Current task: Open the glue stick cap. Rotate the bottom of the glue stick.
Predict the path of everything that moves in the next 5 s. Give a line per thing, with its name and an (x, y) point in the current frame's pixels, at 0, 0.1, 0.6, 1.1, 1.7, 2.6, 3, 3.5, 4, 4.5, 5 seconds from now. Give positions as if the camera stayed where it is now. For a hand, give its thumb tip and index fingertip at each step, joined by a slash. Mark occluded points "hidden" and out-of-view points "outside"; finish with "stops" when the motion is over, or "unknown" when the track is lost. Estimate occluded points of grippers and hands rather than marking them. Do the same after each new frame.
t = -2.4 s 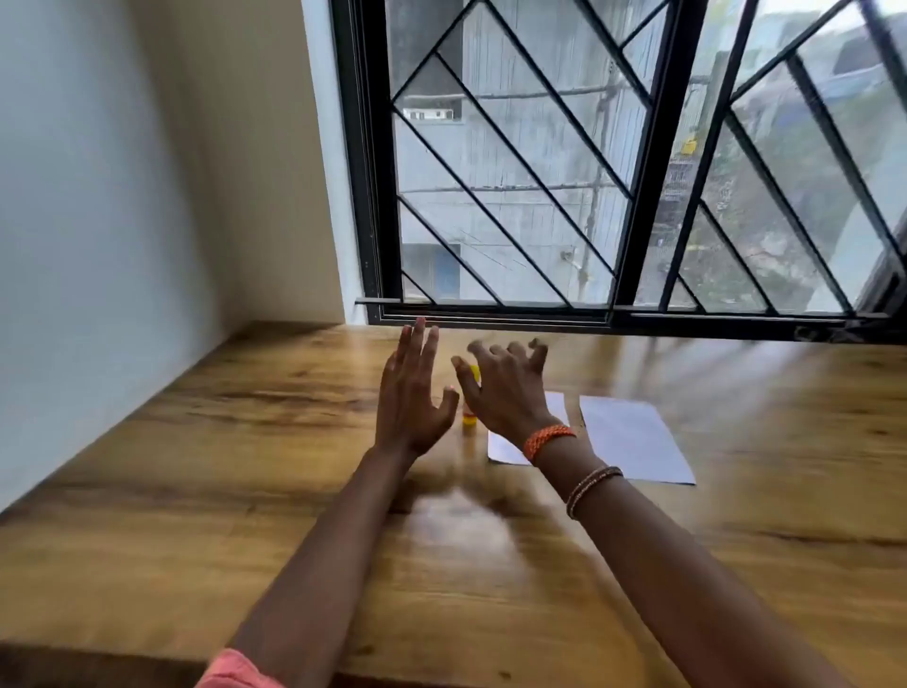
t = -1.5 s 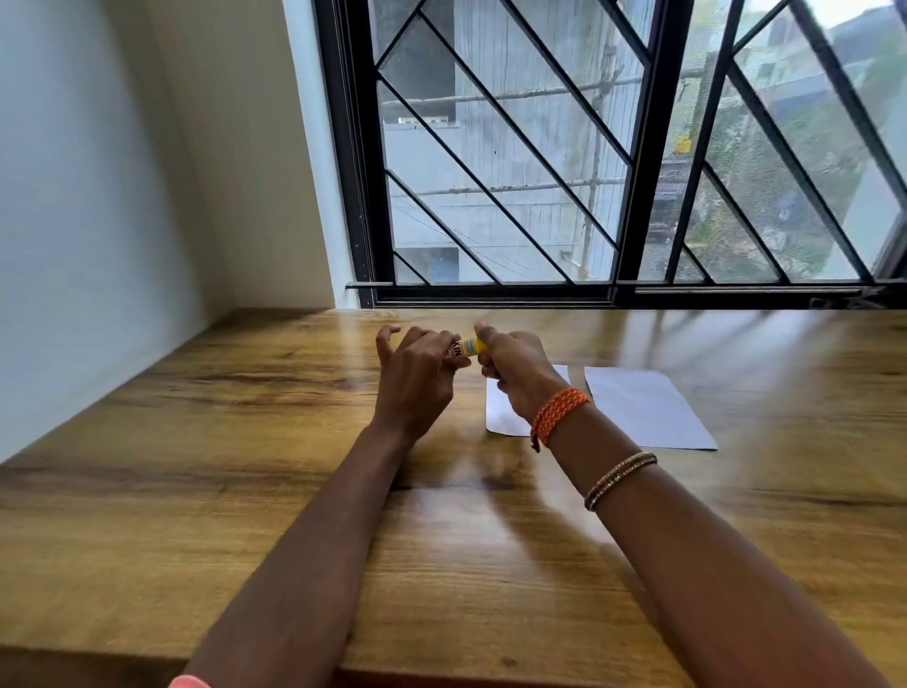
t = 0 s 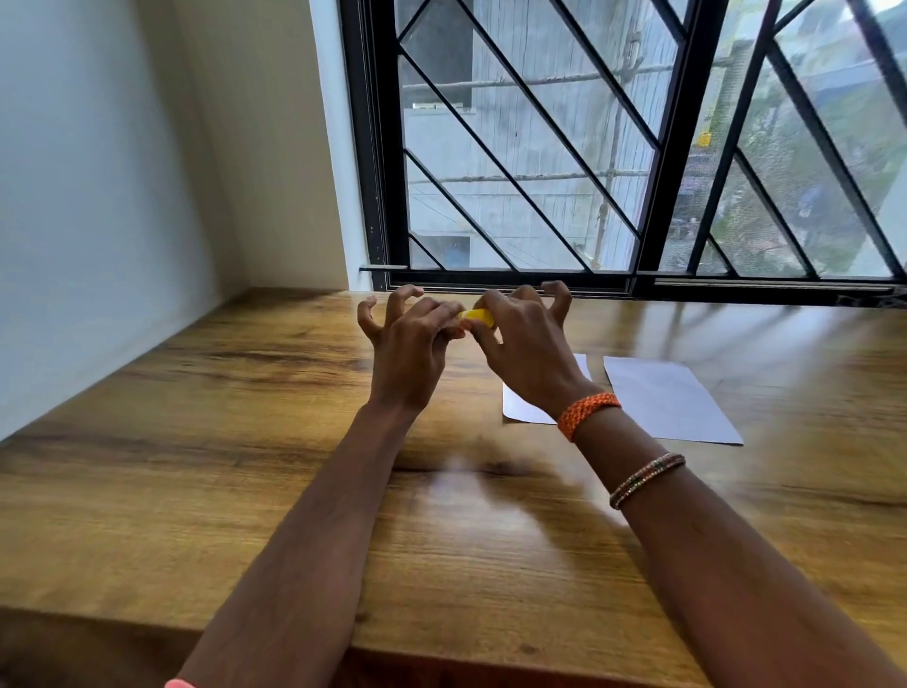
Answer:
white glue stick with yellow base: (446, 316) (444, 319) (427, 318) (403, 322) (387, 327) (484, 309) (488, 305) (499, 303) (492, 309) (486, 305) (505, 304)
yellow glue stick cap: (479, 318) (477, 321) (492, 325) (442, 346) (396, 381) stops
left hand: (452, 327)/(456, 301) (451, 328)/(457, 301) (423, 326)/(429, 302) (407, 325)/(402, 307) (389, 314)/(385, 315) (482, 289)/(488, 312) (483, 297)/(481, 306) (493, 296)/(498, 286) (505, 293)/(495, 301) (493, 286)/(479, 307) (512, 298)/(522, 292)
right hand: (469, 314)/(479, 313) (471, 323)/(480, 317) (495, 336)/(484, 313) (430, 345)/(434, 331) (389, 378)/(401, 346) (509, 318)/(518, 303) (522, 322)/(527, 292) (528, 307)/(507, 338) (492, 333)/(511, 326) (504, 323)/(523, 303) (538, 310)/(525, 344)

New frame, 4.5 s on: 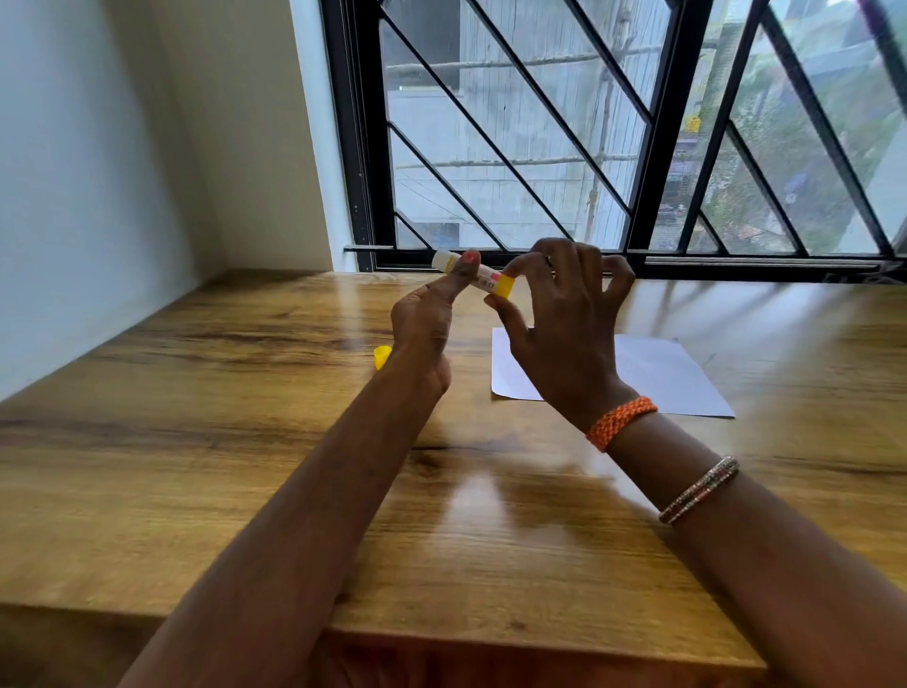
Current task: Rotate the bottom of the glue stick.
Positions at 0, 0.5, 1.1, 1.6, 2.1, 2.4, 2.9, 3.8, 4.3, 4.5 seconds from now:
white glue stick with yellow base: (475, 272) (494, 271) (476, 288) (479, 275) (478, 286) (484, 275) (477, 285) (480, 269) (491, 254) (486, 260)
left hand: (481, 253)/(467, 275) (502, 264)/(512, 258) (483, 267)/(479, 288) (471, 265)/(478, 260) (484, 261)/(475, 287) (480, 267)/(490, 266) (480, 260)/(479, 279) (478, 255)/(474, 260) (500, 246)/(510, 233) (495, 241)/(493, 252)
right hand: (493, 292)/(513, 272) (529, 279)/(516, 313) (497, 299)/(507, 281) (478, 290)/(499, 294) (492, 300)/(500, 280) (493, 283)/(520, 285) (484, 300)/(500, 287) (489, 284)/(509, 275) (516, 250)/(484, 273) (516, 244)/(507, 258)

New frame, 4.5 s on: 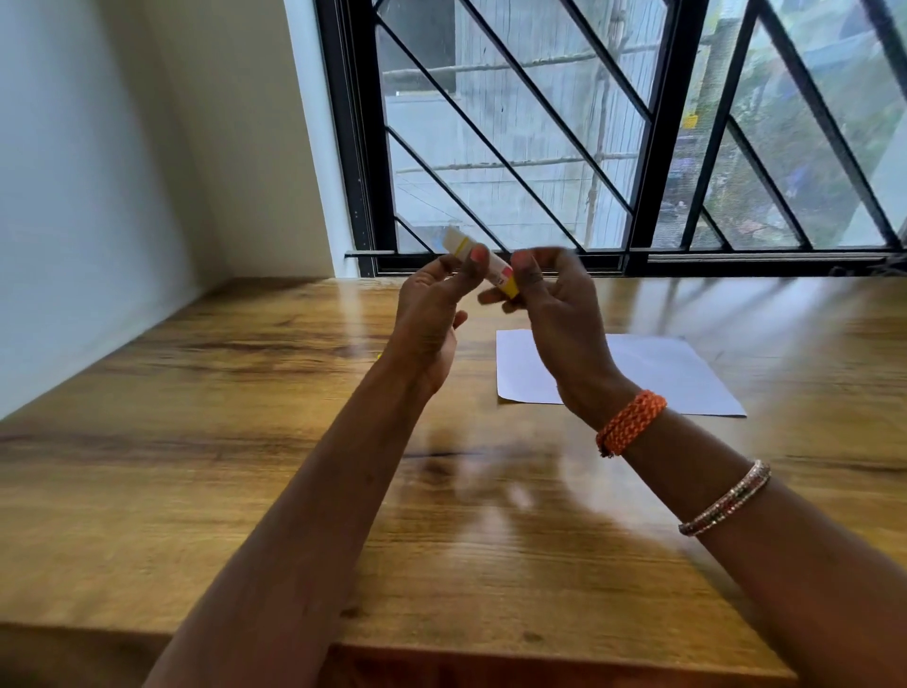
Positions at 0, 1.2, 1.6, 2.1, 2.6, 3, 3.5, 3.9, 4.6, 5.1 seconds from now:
left hand: (495, 244)/(493, 255) (485, 266)/(490, 247) (478, 256)/(482, 256) (482, 256)/(481, 254) (499, 264)/(514, 245) (499, 263)/(495, 264) (488, 257)/(490, 242) (501, 264)/(500, 261) (496, 261)/(497, 267) (501, 267)/(493, 279)
right hand: (516, 247)/(506, 260) (517, 250)/(497, 296) (487, 280)/(497, 276) (496, 277)/(520, 275) (522, 268)/(502, 311) (484, 300)/(502, 267) (500, 265)/(513, 266) (536, 244)/(520, 267) (514, 280)/(528, 286) (517, 265)/(515, 278)

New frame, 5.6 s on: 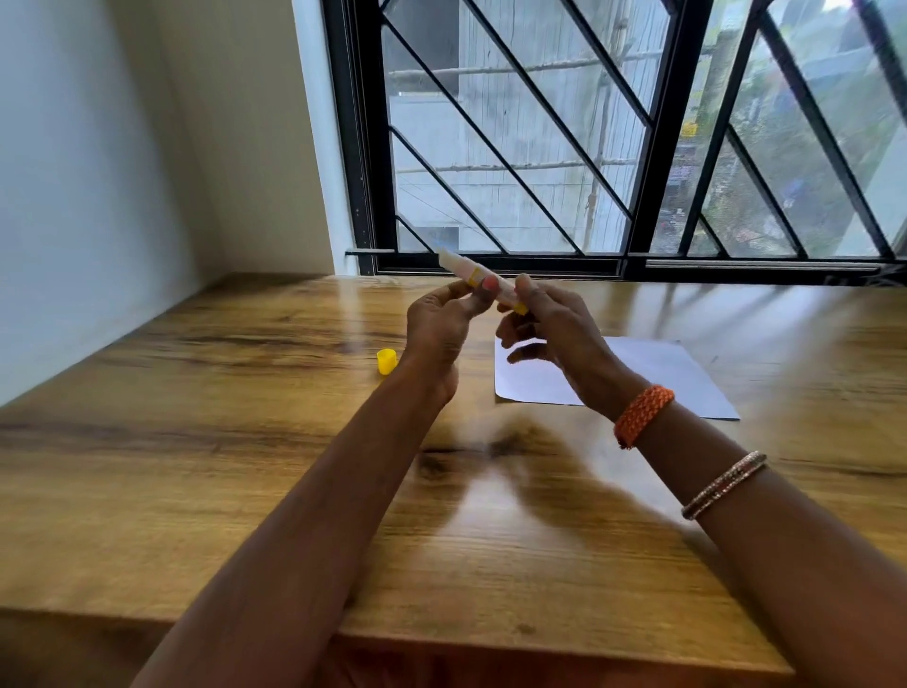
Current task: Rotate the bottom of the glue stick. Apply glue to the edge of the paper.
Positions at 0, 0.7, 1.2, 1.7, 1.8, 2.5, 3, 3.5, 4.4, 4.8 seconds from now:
white glue stick with yellow base: (490, 285) (617, 296) (581, 306) (558, 306) (545, 318) (489, 343) (480, 344) (483, 348) (542, 355) (577, 357)
white paper sheet: (544, 367) (551, 362) (555, 413) (540, 420) (539, 419) (521, 416) stops
left hand: (502, 281)/(500, 286) (570, 385)/(564, 371) (563, 413)/(520, 369) (501, 384)/(497, 365) (491, 418)/(484, 377) (475, 421)/(465, 381) (471, 417)/(464, 381) (467, 421)/(460, 383) (466, 423)/(460, 385) (468, 424)/(460, 393)
right hand: (518, 278)/(495, 310) (620, 288)/(605, 293) (580, 294)/(572, 305) (538, 305)/(542, 308) (523, 319)/(532, 323) (475, 354)/(478, 346) (460, 351)/(483, 352) (465, 356)/(475, 351) (520, 365)/(532, 358) (555, 366)/(568, 365)

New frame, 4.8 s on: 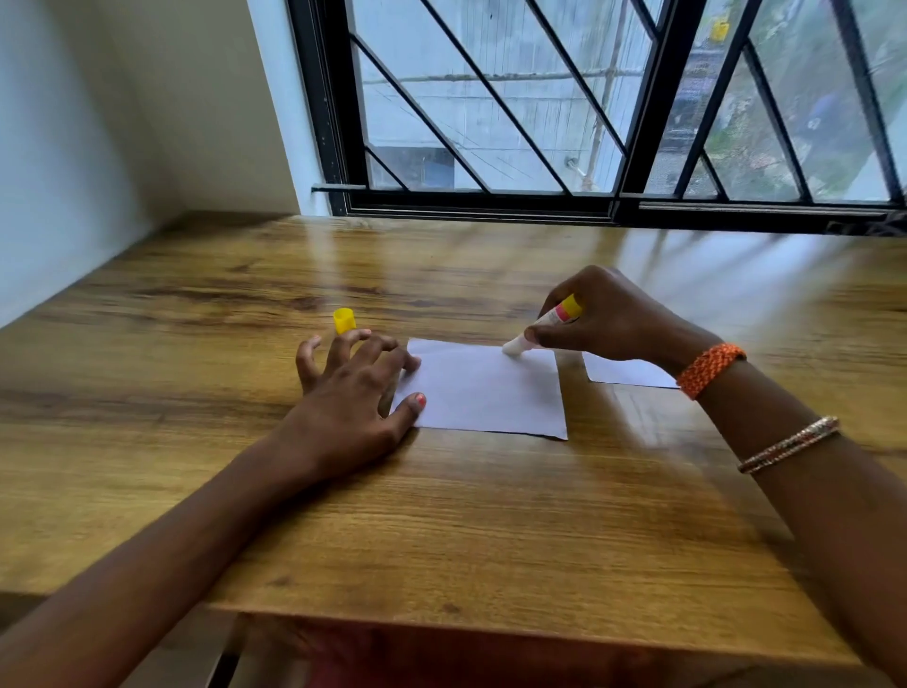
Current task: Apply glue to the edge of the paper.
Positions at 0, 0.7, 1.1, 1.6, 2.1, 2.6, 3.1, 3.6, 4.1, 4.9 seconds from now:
white glue stick with yellow base: (546, 323) (585, 328) (580, 326) (590, 330) (597, 352) (602, 396) (623, 302) (570, 318) (554, 313) (576, 367)
white paper sheet: (479, 386) (479, 386) (479, 386) (479, 386) (479, 386) (479, 386) (494, 404) (493, 401) stops
left hand: (422, 397)/(422, 358) (426, 400)/(420, 353) (439, 391)/(453, 336) (527, 393)/(540, 365) (522, 388)/(541, 360) (521, 390)/(544, 356) (505, 366)/(465, 366) (531, 397)/(533, 366) (522, 399)/(539, 359) (519, 405)/(529, 361)
right hand: (521, 333)/(536, 330) (561, 340)/(577, 341) (557, 338)/(572, 337) (565, 339)/(576, 340) (574, 364)/(585, 370) (581, 399)/(587, 407) (601, 301)/(605, 308) (549, 321)/(552, 323) (530, 314)/(540, 318) (546, 368)/(555, 378)

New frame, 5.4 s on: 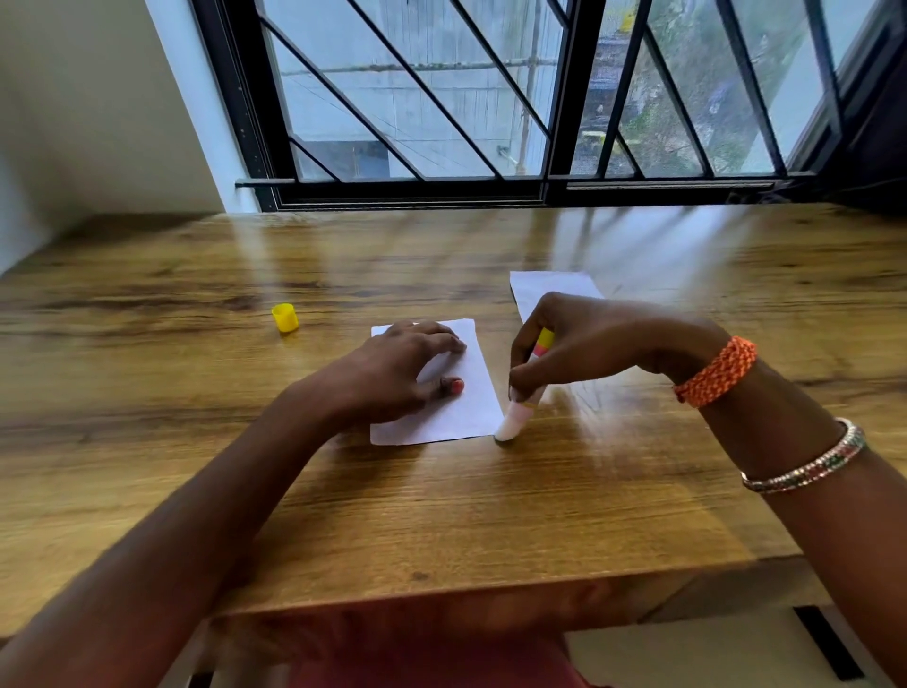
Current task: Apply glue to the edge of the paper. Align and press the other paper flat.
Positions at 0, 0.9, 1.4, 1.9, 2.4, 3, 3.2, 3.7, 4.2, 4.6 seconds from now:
white glue stick with yellow base: (529, 380) (504, 314) (499, 316) (502, 319) (500, 346) (511, 352) (490, 266) (358, 251) (306, 255) hidden
white paper sheet: (432, 380) (409, 379) stops
left hand: (467, 383)/(471, 342) (452, 383)/(470, 345) (448, 383)/(466, 353) (456, 381)/(473, 345) (452, 371)/(471, 345) (452, 376)/(471, 356) (442, 368)/(466, 343) (255, 281)/(276, 260) (220, 277)/(238, 273) (248, 253)/(274, 238)
right hand: (500, 384)/(509, 395) (475, 298)/(508, 325) (471, 300)/(501, 315) (470, 304)/(498, 319) (469, 334)/(498, 346) (476, 350)/(501, 365) (493, 265)/(489, 271) (349, 271)/(343, 244) (300, 281)/(305, 242) (378, 234)/(372, 209)

